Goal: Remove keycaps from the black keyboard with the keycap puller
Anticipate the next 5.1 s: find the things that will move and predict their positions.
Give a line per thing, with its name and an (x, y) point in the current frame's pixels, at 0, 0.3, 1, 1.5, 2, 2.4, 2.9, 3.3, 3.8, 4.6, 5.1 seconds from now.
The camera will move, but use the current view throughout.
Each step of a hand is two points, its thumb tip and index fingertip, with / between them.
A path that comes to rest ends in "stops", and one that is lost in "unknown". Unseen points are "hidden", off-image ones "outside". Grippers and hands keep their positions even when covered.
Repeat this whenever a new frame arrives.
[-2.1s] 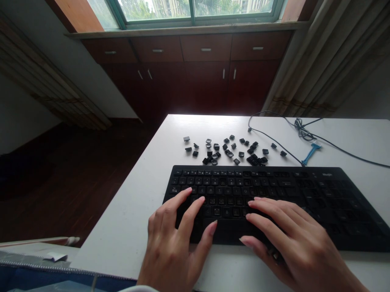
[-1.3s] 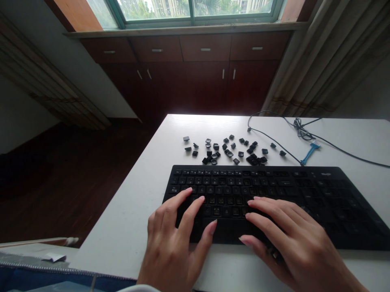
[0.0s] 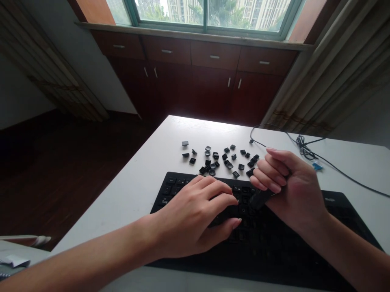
black wire keycap puller: (268, 191) (267, 187) (257, 180) (248, 171) (248, 171) (253, 169) (259, 179) (269, 191) (296, 185) (287, 180) (282, 190)
left hand: (236, 222)/(239, 208) (233, 221)/(238, 209) (232, 216)/(237, 191) (228, 193)/(240, 172) (216, 172)/(234, 178) (227, 193)/(232, 165) (223, 187)/(228, 179) (233, 209)/(237, 193) (235, 216)/(241, 206) (232, 215)/(242, 211) (232, 213)/(241, 208)
right hand: (269, 148)/(288, 175) (262, 161)/(272, 174) (279, 147)/(251, 150) (258, 159)/(241, 155) (250, 180)/(235, 161) (247, 174)/(240, 163) (251, 178)/(246, 171) (256, 172)/(252, 190) (275, 157)/(290, 186) (260, 162)/(277, 192) (258, 168)/(264, 200)

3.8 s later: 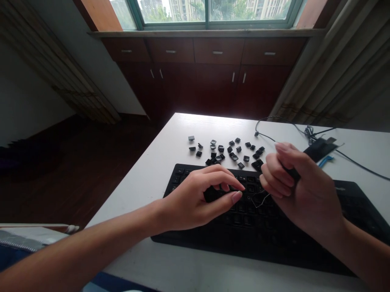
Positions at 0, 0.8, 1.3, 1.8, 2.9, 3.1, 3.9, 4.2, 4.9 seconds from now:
black wire keycap puller: (297, 168) (290, 165) (283, 173) (280, 174) (290, 169) (288, 169) (273, 169) (271, 173) (310, 147)
left hand: (239, 200)/(245, 192) (236, 199)/(246, 196) (236, 198)/(245, 194) (243, 213)/(250, 204) (243, 219)/(250, 211) (241, 210)/(249, 200) (250, 216)/(247, 174) (262, 207)/(269, 188) (255, 207)/(254, 197)
right hand: (276, 142)/(292, 169) (262, 149)/(280, 177) (260, 153)/(267, 185) (258, 153)/(268, 183) (266, 146)/(276, 178) (261, 149)/(271, 178) (245, 157)/(258, 189) (242, 161)/(253, 193) (271, 135)/(301, 164)

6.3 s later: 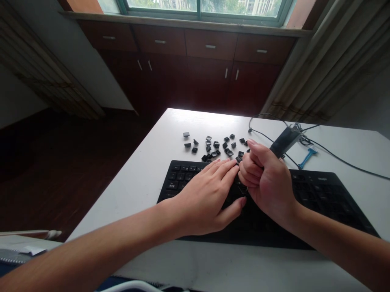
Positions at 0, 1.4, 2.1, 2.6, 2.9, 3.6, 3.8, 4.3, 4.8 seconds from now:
black wire keycap puller: (274, 154) (259, 161) (301, 94) (302, 148) (272, 154) (259, 156) (264, 162) (262, 160) (256, 163)
black keycap: hidden hidden hidden (234, 175) (215, 156) hidden hidden hidden hidden
left hand: (246, 203)/(244, 169) (242, 198)/(250, 165) (246, 198)/(244, 169) (236, 176)/(237, 176) (217, 154)/(219, 155) (238, 201)/(236, 165) (236, 200)/(234, 164) (232, 201)/(231, 165) (236, 199)/(240, 165)
right hand: (245, 141)/(261, 167) (228, 149)/(243, 177) (247, 102)/(284, 135) (264, 140)/(291, 166) (243, 144)/(262, 169) (235, 145)/(250, 174) (233, 149)/(247, 175) (239, 147)/(249, 175) (224, 153)/(237, 180)

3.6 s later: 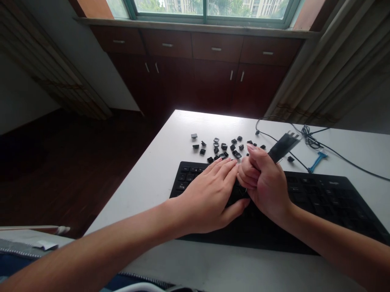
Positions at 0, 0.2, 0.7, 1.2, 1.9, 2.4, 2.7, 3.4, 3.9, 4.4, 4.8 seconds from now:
black wire keycap puller: (272, 158) (277, 164) (274, 162) (270, 166) (309, 100) (327, 150) (334, 163) (280, 245) (273, 254) (273, 257) (273, 261)
black keycap: hidden hidden hidden hidden hidden (232, 171) (225, 164) (212, 151) stops
left hand: (248, 203)/(245, 167) (246, 202)/(243, 166) (242, 203)/(240, 167) (246, 201)/(250, 167) (248, 197)/(245, 167) (234, 175)/(239, 169) (222, 154)/(223, 146) (220, 222)/(222, 193) (223, 217)/(223, 189) (227, 217)/(227, 190) (214, 216)/(214, 190)
right hand: (247, 147)/(261, 176) (244, 151)/(259, 178) (249, 149)/(260, 177) (236, 154)/(249, 182) (270, 105)/(299, 135) (297, 140)/(318, 161) (302, 163)/(307, 173) (277, 221)/(254, 202) (259, 226)/(250, 206) (257, 228)/(250, 208) (259, 231)/(249, 210)

